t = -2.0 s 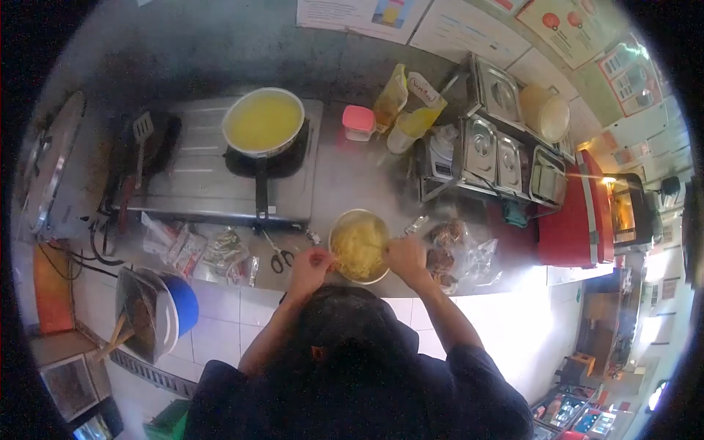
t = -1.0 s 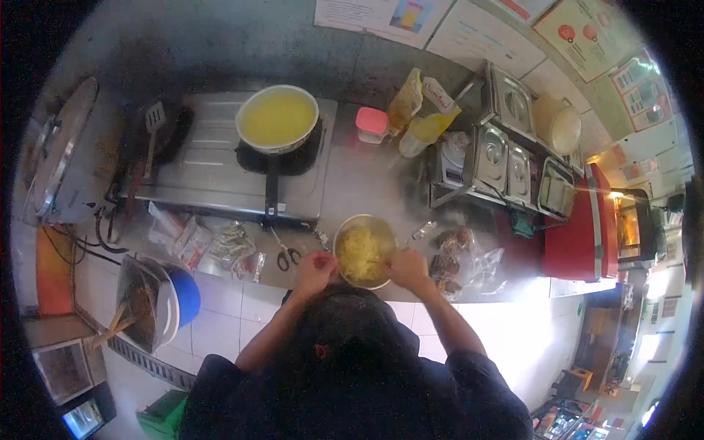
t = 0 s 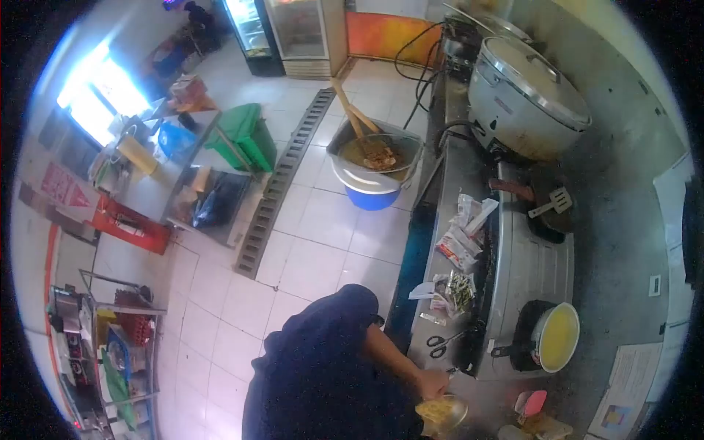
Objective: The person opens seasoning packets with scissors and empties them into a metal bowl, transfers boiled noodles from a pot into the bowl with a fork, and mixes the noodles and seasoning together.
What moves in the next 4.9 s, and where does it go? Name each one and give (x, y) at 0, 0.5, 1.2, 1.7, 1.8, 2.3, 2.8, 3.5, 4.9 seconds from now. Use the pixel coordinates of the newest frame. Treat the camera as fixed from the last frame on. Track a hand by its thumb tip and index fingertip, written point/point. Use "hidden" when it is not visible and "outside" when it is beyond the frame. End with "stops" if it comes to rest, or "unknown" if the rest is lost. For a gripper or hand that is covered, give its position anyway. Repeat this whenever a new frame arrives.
metal fork: hidden hidden (427, 436) (429, 439) outside (430, 422) outside (430, 422) (433, 437)
left hand: (434, 393)/(428, 392) (435, 396)/(432, 391) (437, 377)/(435, 373) (441, 376)/(439, 374) (441, 377)/(438, 375) (438, 382)/(434, 382) (428, 372)/(426, 369) (433, 380)/(432, 378) (431, 366)/(433, 363)
right hand: (442, 398)/(442, 404) (443, 407)/(444, 411) outside outside outside (428, 424)/(428, 428) outside (429, 422)/(426, 424) outside

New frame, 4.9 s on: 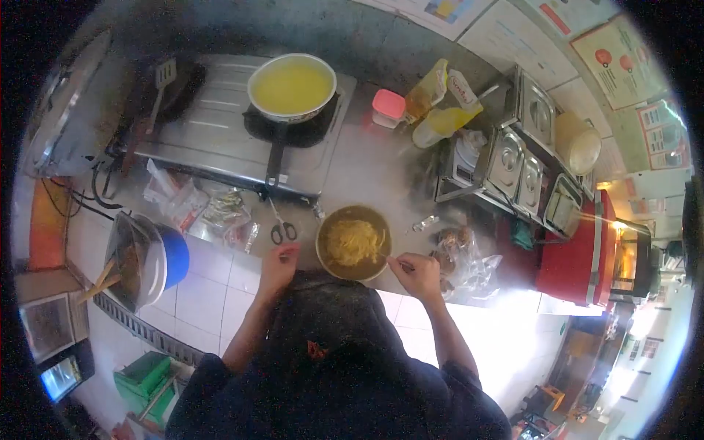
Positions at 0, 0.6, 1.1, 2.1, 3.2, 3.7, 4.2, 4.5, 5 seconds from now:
metal fork: (384, 256) (368, 251) (382, 258) (384, 259) (369, 259) (365, 256) (373, 262) (368, 263) (359, 256)
boiled yellow noodles: (354, 242) (344, 245) (354, 243) (352, 243) (347, 240) (338, 238) (343, 239) (341, 239) (337, 237)
left hand: (297, 252)/(297, 248) (310, 252)/(311, 250) (280, 258)/(279, 255) (279, 244)/(279, 240) (286, 241)/(285, 237) (311, 237)/(305, 238) (276, 229)/(280, 229) (272, 225)/(275, 223) (307, 246)/(307, 242)
right hand: (388, 259)/(397, 263) (372, 251)/(377, 252) (392, 262)/(396, 263) (392, 263)/(398, 266) (379, 264)/(384, 267) (367, 258)/(372, 259) (378, 268)/(383, 271) (375, 263)/(383, 269) (362, 258)/(367, 258)

